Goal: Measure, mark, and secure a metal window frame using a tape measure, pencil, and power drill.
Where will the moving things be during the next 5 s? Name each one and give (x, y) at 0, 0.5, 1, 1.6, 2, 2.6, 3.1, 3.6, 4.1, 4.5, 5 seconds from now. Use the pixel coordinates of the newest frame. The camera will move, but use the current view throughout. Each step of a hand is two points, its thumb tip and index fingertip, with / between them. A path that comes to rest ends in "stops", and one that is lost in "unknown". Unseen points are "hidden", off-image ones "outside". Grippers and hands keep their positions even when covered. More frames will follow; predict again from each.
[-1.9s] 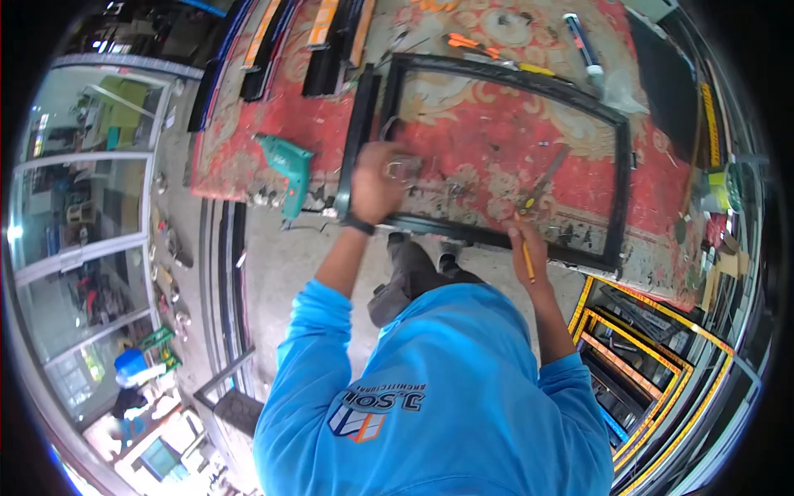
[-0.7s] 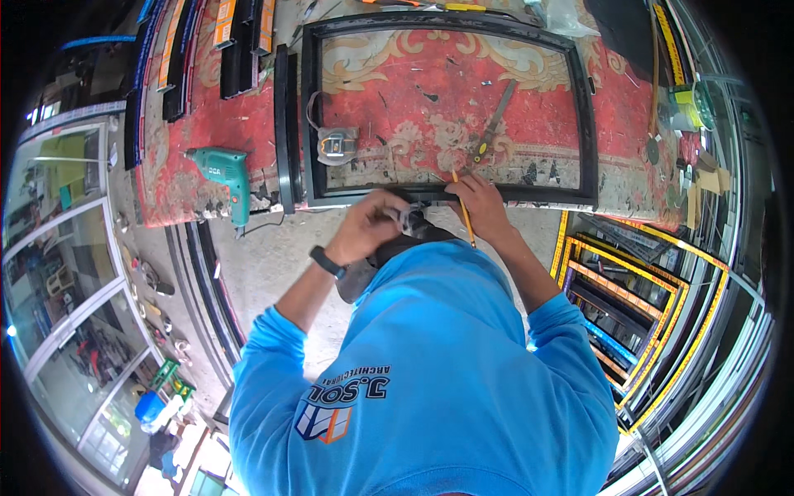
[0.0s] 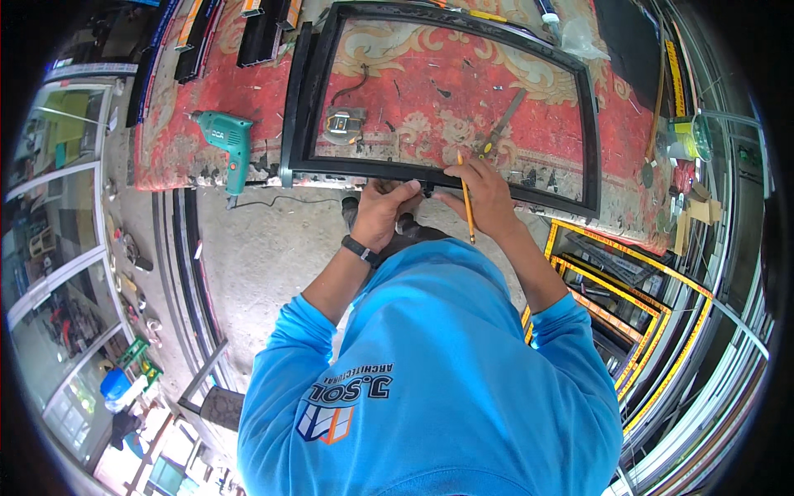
tape measure: (344, 126) (344, 126) (353, 127) (337, 103) (386, 113) (327, 18) (326, 19) (330, 19) (330, 17) (329, 18) (322, 73)
yellow pencil: (466, 198) (455, 196) (447, 198) (445, 200) (461, 143) (544, 98) (582, 81) (468, 29) (460, 30) (462, 27) (524, 102)
left hand: (414, 183)/(406, 171) (409, 181)/(406, 175) (373, 141)/(362, 109) (342, 93)/(340, 80) (391, 121)/(389, 91) (339, 17)/(327, 14) (335, 21)/(334, 20) (339, 29)/(337, 18) (336, 23)/(336, 18) (335, 26)/(336, 19) (336, 80)/(332, 86)
right hand: (439, 196)/(452, 171) (425, 192)/(444, 166) (420, 197)/(439, 175) (424, 204)/(439, 180) (427, 124)/(431, 115) (590, 89)/(593, 93) (573, 46)/(566, 49) (442, 3)/(442, 18) (435, 11)/(436, 19) (433, 11)/(437, 22) (506, 75)/(514, 80)

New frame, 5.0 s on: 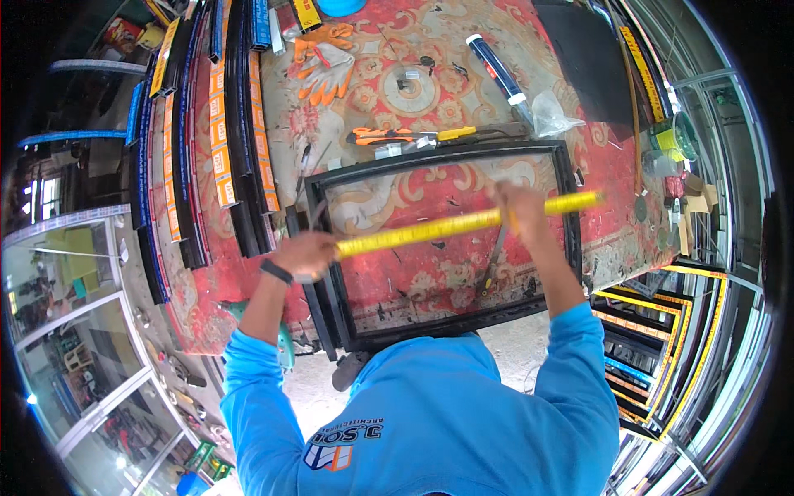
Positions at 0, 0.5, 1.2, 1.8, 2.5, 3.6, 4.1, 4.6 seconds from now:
black metal window frame: (449, 242) (449, 242) (447, 242) (455, 238) (466, 303) (476, 318) (478, 315) (482, 320)
tape measure: (323, 252) (357, 239) (346, 251) stops
yellow pencil: (511, 217) (482, 268) (464, 216) (464, 216) (464, 216) hidden hidden hidden
small aluminum profile piece: hidden hidden (435, 341) (437, 330) (458, 373) (461, 364) (462, 363) (462, 373)
left hand: (338, 256)/(336, 256) (381, 254)/(369, 225) (413, 348)/(416, 323) (433, 334)/(436, 328) (441, 371)/(455, 363) (436, 375)/(457, 364) stops
right hand: (488, 196)/(497, 196) (457, 246)/(459, 240) (455, 336)/(456, 319) (443, 328)/(442, 310) (465, 375)/(468, 348) (478, 365)/(470, 350) (482, 358)/(479, 349) (471, 382)/(481, 360)

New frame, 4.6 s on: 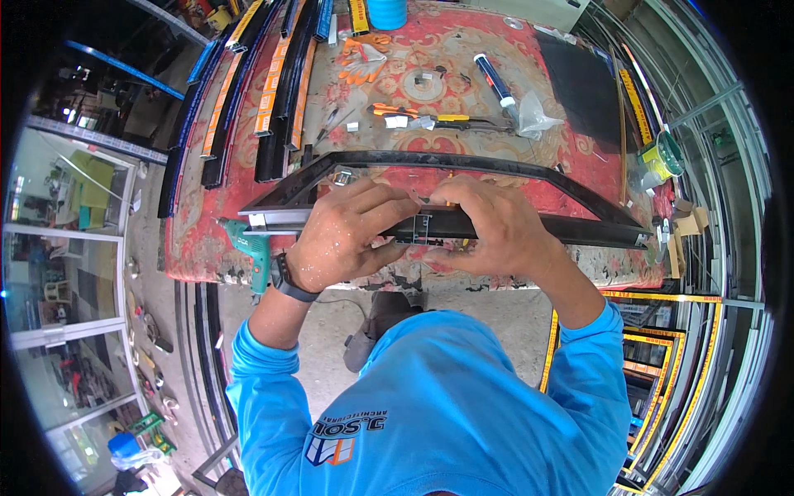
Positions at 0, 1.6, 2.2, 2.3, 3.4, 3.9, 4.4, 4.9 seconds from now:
small aluminum profile piece: (421, 229) (436, 208) stops
left hand: (392, 248)/(413, 209) (441, 233)/(434, 180) (445, 240)/(431, 180) (445, 239)/(431, 180) (434, 227)/(441, 182) (437, 224)/(430, 181) (432, 229)/(440, 183) (427, 232)/(428, 183)
right hand: (430, 254)/(436, 196) (450, 195)/(451, 192) (455, 193)/(448, 190) (454, 192)/(448, 191) (446, 217)/(454, 208) (450, 218)/(455, 208) (445, 218)/(455, 208) (443, 236)/(447, 199)

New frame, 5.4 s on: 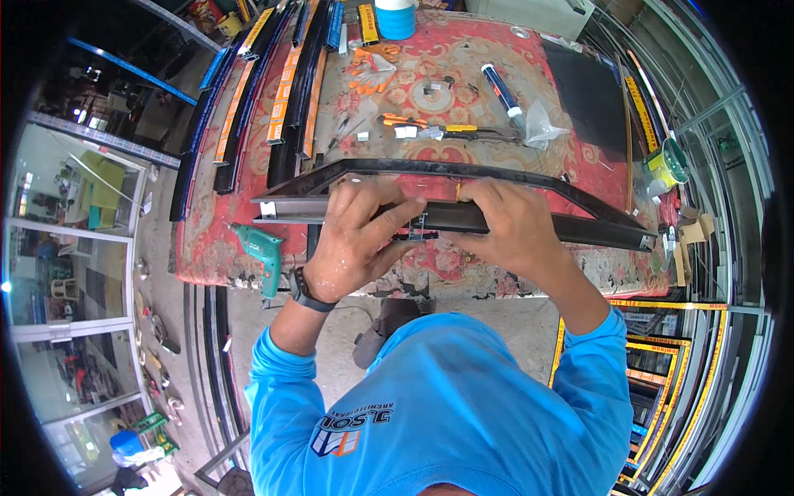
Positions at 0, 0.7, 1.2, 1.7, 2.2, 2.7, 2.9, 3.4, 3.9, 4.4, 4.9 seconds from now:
black metal window frame: (447, 195) (447, 218) (443, 218) (444, 227) (444, 230) (444, 227) (443, 225) (444, 216) (463, 197) (474, 195) (486, 178)
small aluminum profile piece: (417, 228) (417, 276) (417, 276) (415, 297) (418, 302) (419, 298) (419, 295) (423, 277) (444, 224) (460, 210) (462, 181)
left hand: (406, 249)/(419, 204) (406, 289)/(420, 254) (401, 292)/(416, 257) (399, 305)/(413, 282) (406, 310)/(418, 286) (404, 303)/(417, 279) (403, 300)/(418, 276) (404, 284)/(421, 256) (423, 244)/(443, 200) (439, 227)/(459, 182) (443, 200)/(459, 156)
right hand: (453, 238)/(462, 196) (431, 292)/(453, 250) (434, 299)/(450, 251) (438, 308)/(448, 271) (439, 314)/(446, 277) (440, 309)/(450, 274) (435, 311)/(449, 268) (437, 296)/(455, 247) (468, 248)/(486, 205) (485, 230)/(497, 190) (475, 207)/(486, 156)

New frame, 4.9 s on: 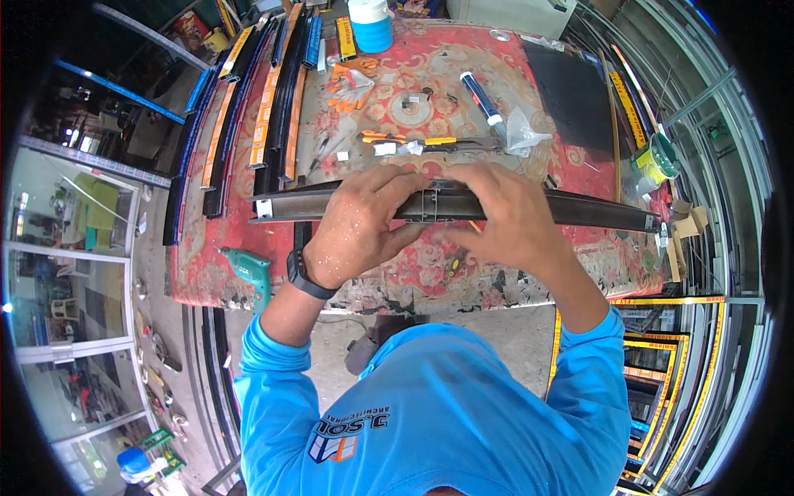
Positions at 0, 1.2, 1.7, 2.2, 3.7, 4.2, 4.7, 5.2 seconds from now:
black metal window frame: (453, 202) (437, 191) (434, 186) (429, 201) (428, 176) (432, 168) (430, 134) (427, 140)
small aluminum profile piece: (429, 206) (430, 232) (430, 238) (430, 265) (425, 210) (425, 184) (425, 134) (428, 141)
left hand: (413, 226)/(424, 182) (403, 253)/(420, 202) (391, 254)/(401, 205) (392, 273)/(397, 229) (387, 228)/(399, 179) (388, 202)/(392, 176) (384, 159)/(393, 133) (391, 166)/(391, 143)
right hand: (443, 231)/(451, 180) (440, 256)/(441, 208) (447, 261)/(437, 211) (450, 284)/(438, 239) (439, 237)/(436, 187) (442, 208)/(435, 161) (434, 157)/(433, 115) (436, 162)/(436, 120)

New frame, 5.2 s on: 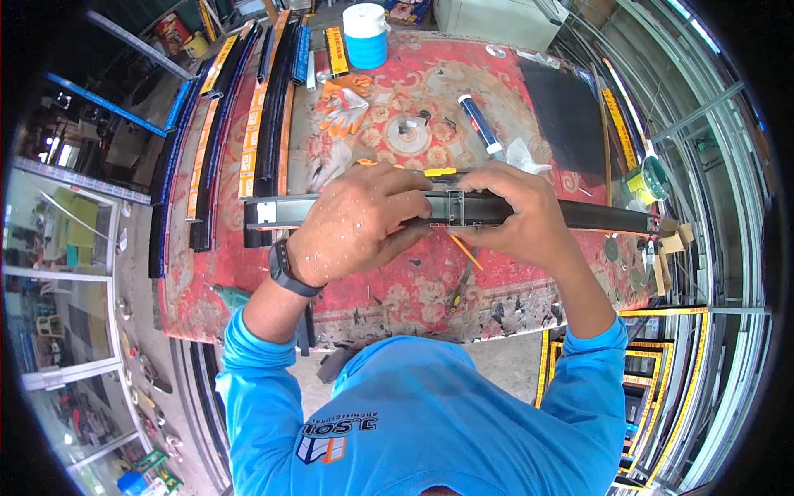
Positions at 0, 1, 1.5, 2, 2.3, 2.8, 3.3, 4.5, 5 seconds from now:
black metal window frame: (453, 207) (466, 234) (466, 234) (466, 235) (467, 235) (451, 254) (447, 267) stops
small aluminum profile piece: (454, 208) (449, 249) (448, 255) (448, 258) (448, 261) (447, 312) (443, 340) stops
left hand: (413, 233)/(417, 212) (414, 272)/(428, 229) (412, 274)/(433, 228) (411, 278)/(432, 232) (411, 283)/(429, 234) (408, 324)/(422, 286) (411, 342)/(412, 316) (406, 345)/(409, 319) (414, 340)/(435, 314)
right hand: (459, 228)/(464, 186) (459, 273)/(462, 226) (460, 281)/(460, 231) (459, 284)/(460, 235) (460, 285)/(460, 238) (459, 328)/(458, 288) (457, 351)/(454, 315) (454, 341)/(448, 320) (451, 341)/(450, 312)

